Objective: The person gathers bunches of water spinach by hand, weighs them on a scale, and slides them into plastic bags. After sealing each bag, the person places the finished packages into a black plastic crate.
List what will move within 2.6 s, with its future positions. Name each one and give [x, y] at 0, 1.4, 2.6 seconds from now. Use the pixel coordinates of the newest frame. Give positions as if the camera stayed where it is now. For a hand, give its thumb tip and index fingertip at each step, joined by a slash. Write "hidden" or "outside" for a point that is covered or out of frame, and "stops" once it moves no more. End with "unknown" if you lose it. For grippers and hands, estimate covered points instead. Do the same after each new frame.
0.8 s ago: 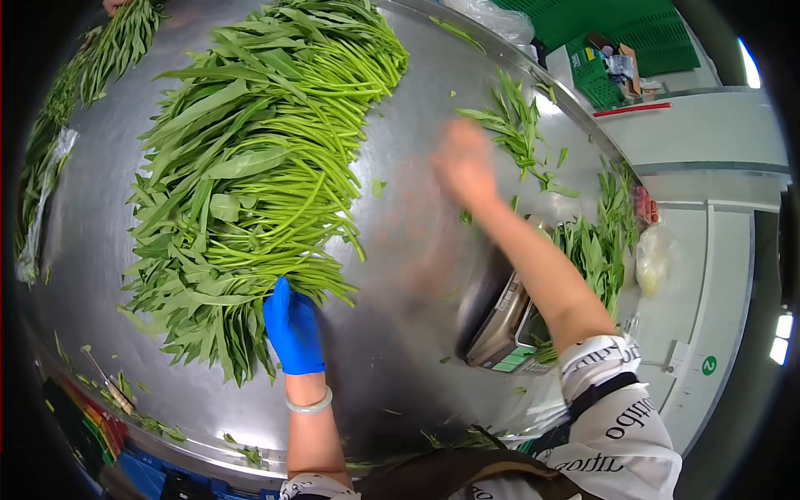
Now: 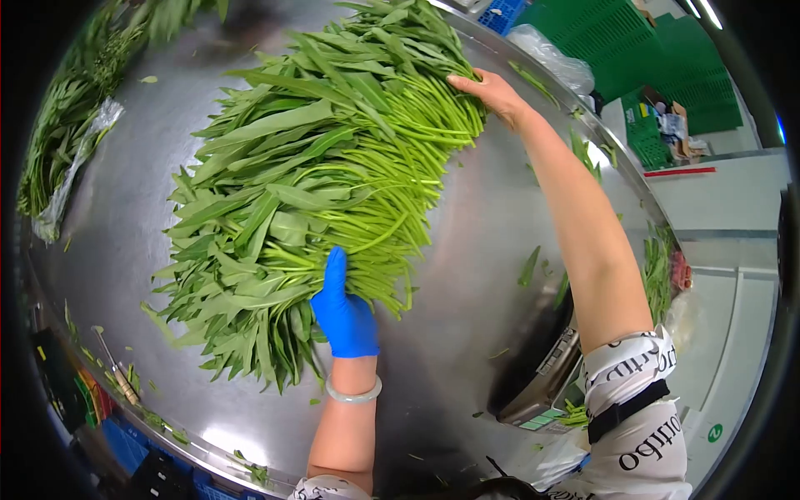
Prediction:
large pile of water spinach: [319, 187] [377, 398] [397, 401]
left hand: [333, 254]/[332, 237] outside/[378, 494] [482, 400]/[501, 382]
right hand: [446, 86]/[463, 73] [497, 361]/[501, 339] [516, 365]/[522, 356]

